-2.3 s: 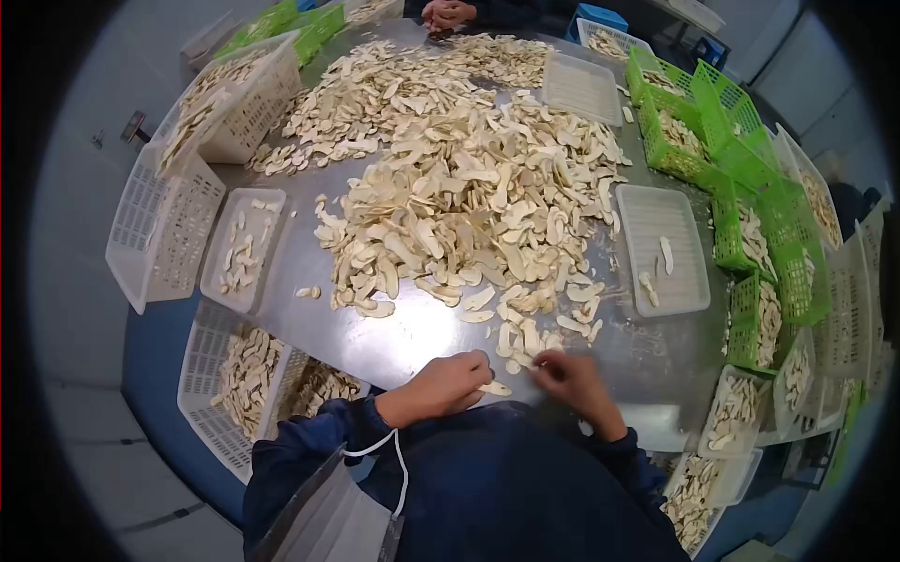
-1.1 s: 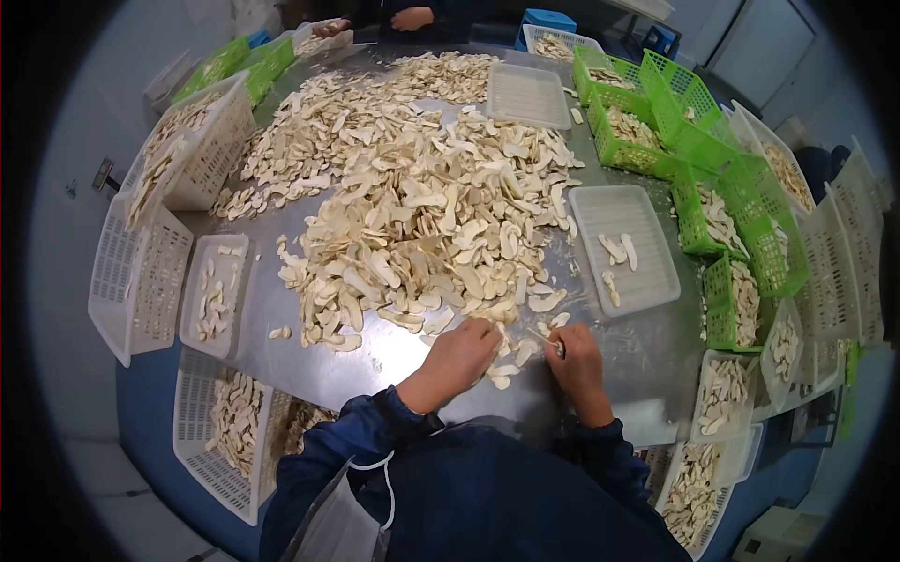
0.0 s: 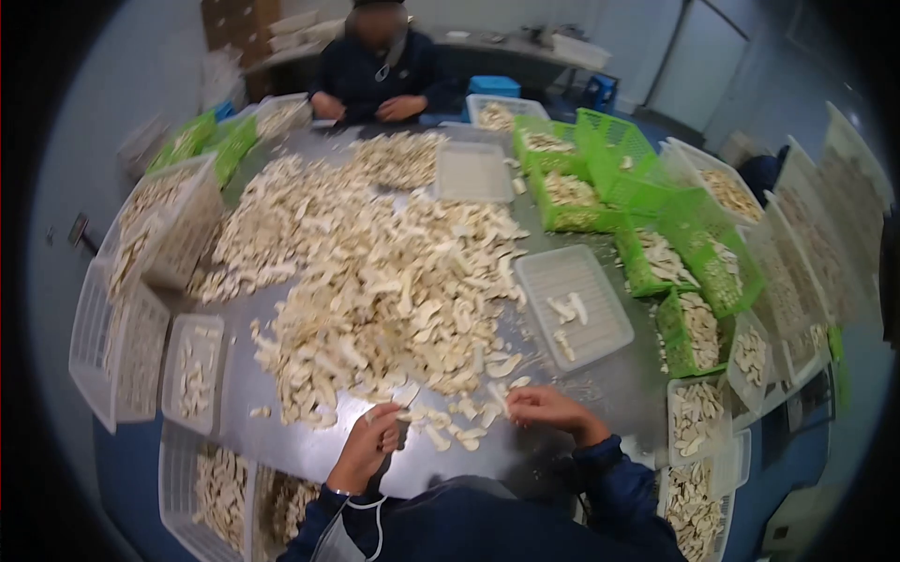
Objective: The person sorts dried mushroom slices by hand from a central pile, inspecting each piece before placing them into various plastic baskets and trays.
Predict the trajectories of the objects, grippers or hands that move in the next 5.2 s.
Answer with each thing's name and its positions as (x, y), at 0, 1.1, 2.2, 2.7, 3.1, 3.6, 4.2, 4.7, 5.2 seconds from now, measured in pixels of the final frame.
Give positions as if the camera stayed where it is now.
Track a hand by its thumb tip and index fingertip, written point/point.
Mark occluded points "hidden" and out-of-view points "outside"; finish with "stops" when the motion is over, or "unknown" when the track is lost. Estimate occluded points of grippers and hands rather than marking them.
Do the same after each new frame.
left hand: (393, 416)/(397, 410) (384, 414)/(405, 403) (368, 420)/(388, 407) (365, 427)/(383, 414) (377, 424)/(394, 409) (372, 423)/(391, 413) (364, 415)/(387, 402) stops
right hand: (514, 409)/(507, 409) (430, 373)/(443, 360) (398, 379)/(406, 372) (415, 380)/(417, 359) (435, 378)/(438, 369) (430, 358)/(434, 351) (428, 350)/(446, 347) (418, 387)/(431, 387) (456, 326)/(466, 328)

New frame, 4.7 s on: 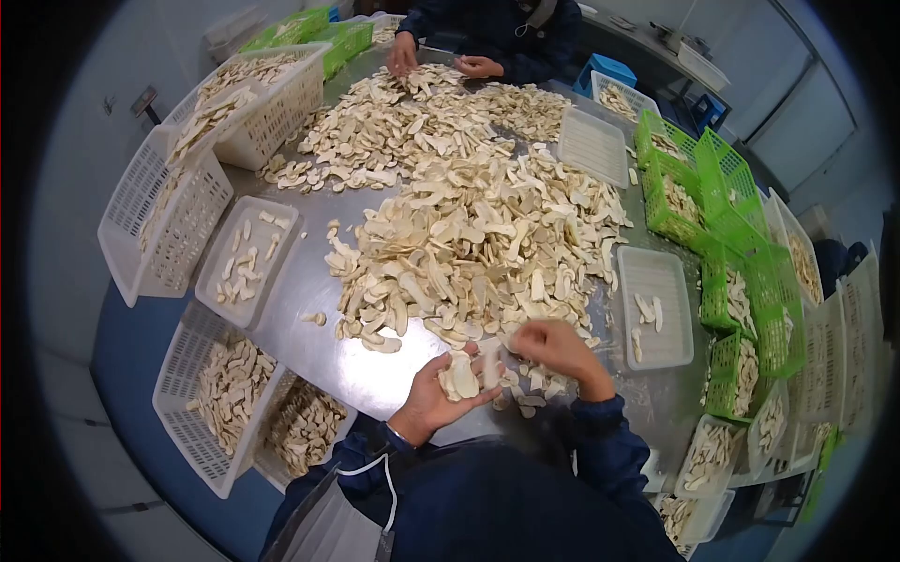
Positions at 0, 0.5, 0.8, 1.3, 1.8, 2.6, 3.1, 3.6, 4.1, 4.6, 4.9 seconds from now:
handful of dried mushroom slices: (460, 377) (453, 382) (455, 382) (473, 379) (451, 381) (463, 380) (457, 380) (459, 385) (464, 390) (468, 390) (438, 387)
long dried mushroom slice: hidden hidden hidden hidden hidden hidden (538, 328) (530, 340) (532, 354) (514, 368) (481, 371)
left hand: (453, 354)/(479, 346) (443, 357)/(470, 350) (445, 359)/(471, 353) (461, 358)/(488, 351) (441, 359)/(467, 352) (450, 357)/(482, 352) (446, 357)/(474, 355) (451, 360)/(481, 357) (457, 364)/(487, 362) (462, 365)/(492, 363) (429, 367)/(453, 357)
right hand: (514, 342)/(521, 345) (562, 291)/(568, 297) (551, 281)/(563, 288) (535, 329)/(537, 330) (539, 313)/(544, 315) (529, 336)/(537, 321) (536, 342)/(546, 333) (529, 348)/(528, 345) (533, 358)/(530, 347) (508, 370)/(516, 350) (496, 372)/(499, 359)

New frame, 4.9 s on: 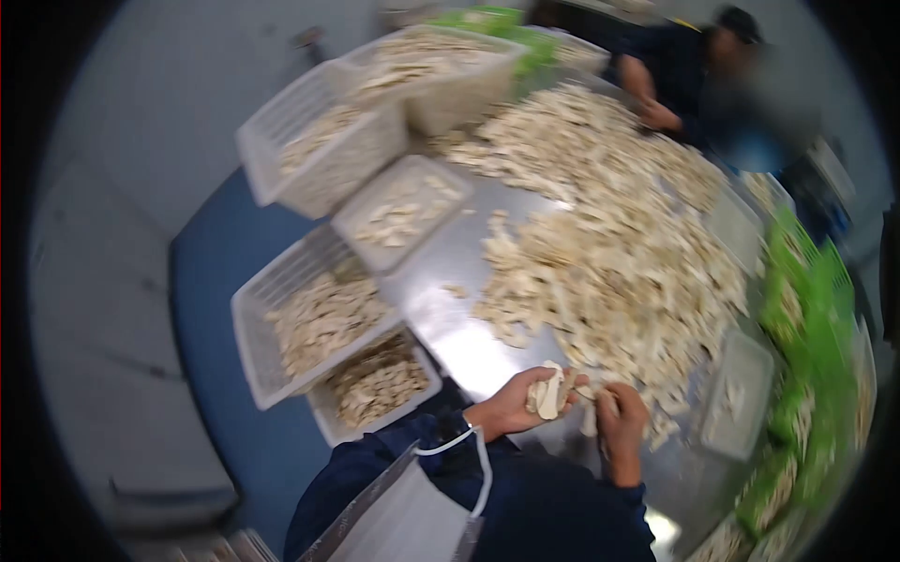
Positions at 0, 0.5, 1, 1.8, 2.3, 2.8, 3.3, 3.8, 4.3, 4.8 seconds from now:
long dried mushroom slice: (591, 392) (595, 392) (608, 404) (601, 395) (608, 411) (590, 399) (592, 399) (726, 400) (727, 388) (727, 388)
left hand: (551, 371)/(574, 371) (361, 313)/(383, 305) (595, 397)/(600, 403) (592, 398)/(599, 395) (602, 418)/(600, 422) (595, 411)/(597, 416) (594, 420)/(593, 426) (604, 421)/(608, 427) (603, 415)/(615, 419) (600, 407)/(614, 409)
right hand: (602, 398)/(610, 387) (592, 396)/(596, 382) (609, 410)/(617, 400) (611, 404)/(607, 398) (619, 400)/(610, 398) (602, 408)/(605, 398) (600, 413)/(604, 408) (729, 423)/(724, 413) (654, 403)/(658, 402) (683, 374)/(684, 375)

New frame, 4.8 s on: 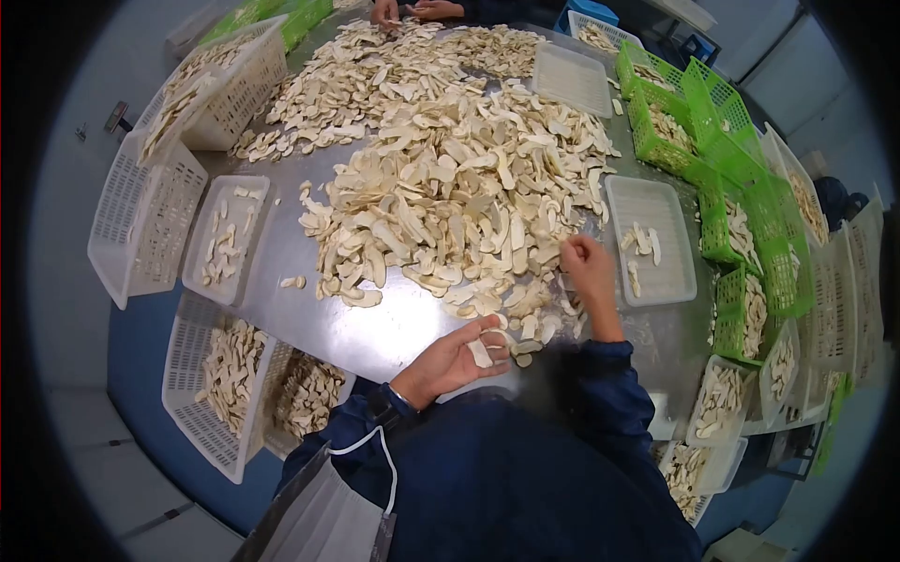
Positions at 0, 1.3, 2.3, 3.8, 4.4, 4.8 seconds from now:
handful of dried mushroom slices: (481, 353) (482, 338) (473, 337) (447, 347) (450, 343) (453, 343)
left hand: (479, 327)/(499, 320) (484, 315)/(490, 309) (481, 322)/(488, 314) (448, 318)/(464, 309) (452, 314)/(471, 300) (454, 323)/(462, 309)
right hand: (564, 247)/(567, 247) (502, 324)/(502, 325) (520, 299)/(524, 288) (505, 247)/(524, 245) (505, 304)/(511, 308) (492, 285)/(495, 266)

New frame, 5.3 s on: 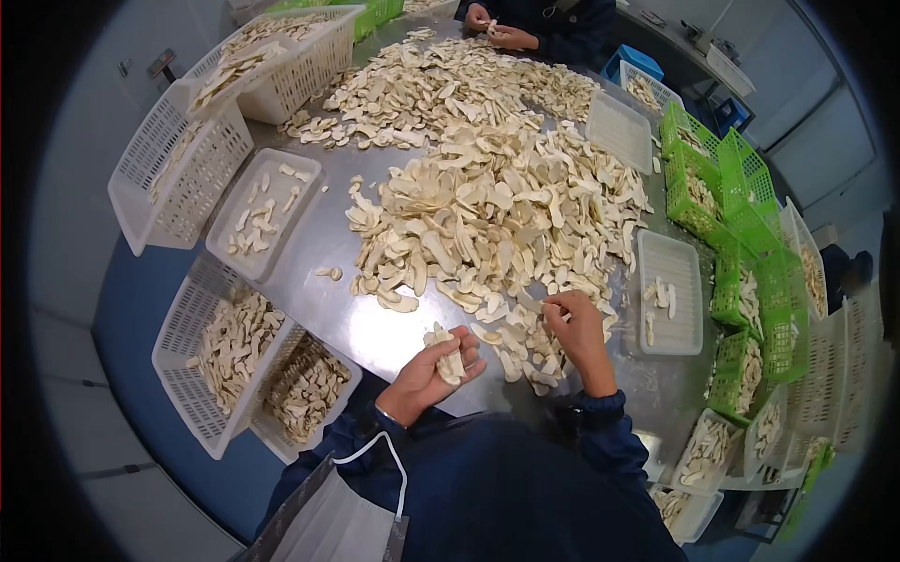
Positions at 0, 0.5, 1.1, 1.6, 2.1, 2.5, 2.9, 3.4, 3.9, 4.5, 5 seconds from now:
handful of dried mushroom slices: (449, 362) (472, 361) (477, 347) (499, 344) (509, 336) (507, 345) (501, 348) (503, 353) stops
left hand: (457, 342)/(465, 331) (478, 331)/(484, 325) (478, 325)/(484, 317) (507, 318)/(513, 312) (513, 314)/(524, 302) (512, 320)/(522, 309) (509, 323)/(518, 314) (510, 329)/(521, 319) (514, 331)/(526, 318) stops
right hand: (548, 310)/(550, 304) (493, 355)/(489, 338) (537, 323)/(539, 311) (566, 256)/(578, 247) (579, 291)/(579, 294) (577, 263)/(583, 268) (575, 250)/(581, 237) (588, 280)/(599, 277) (587, 302)/(588, 302) (538, 342)/(540, 326) (554, 339)/(562, 329)

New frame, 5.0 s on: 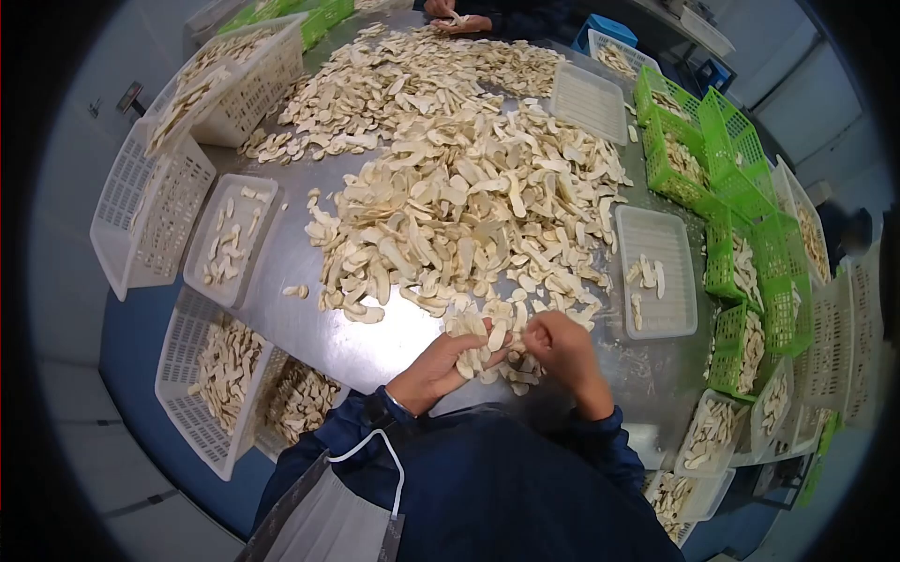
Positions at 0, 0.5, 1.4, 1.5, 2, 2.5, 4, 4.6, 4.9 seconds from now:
handful of dried mushroom slices: (475, 358) (472, 357) (477, 355) (477, 357) (482, 353) (473, 353) (467, 355) (458, 373) (459, 373)
dried mushroom slice: (534, 337) (629, 289) (638, 273) (638, 273) (638, 273) (638, 273) hidden hidden hidden
dried mushroom slice: hidden hidden (557, 318) (547, 322) (520, 328) (493, 324) (642, 293) stops
left hand: (483, 341)/(493, 324) (482, 344)/(496, 329) (486, 338)/(500, 322) (483, 339)/(496, 323) (494, 325)/(494, 317) (481, 329)/(482, 313) (473, 333)/(474, 321) (468, 350)/(477, 332) (467, 350)/(478, 335)
right hand: (523, 339)/(531, 329) (628, 304)/(624, 296) (560, 315)/(556, 316) (555, 320)/(551, 320) (532, 338)/(534, 329) (513, 341)/(511, 331) (569, 323)/(575, 318) (539, 330)/(545, 312) (563, 307)/(574, 296)

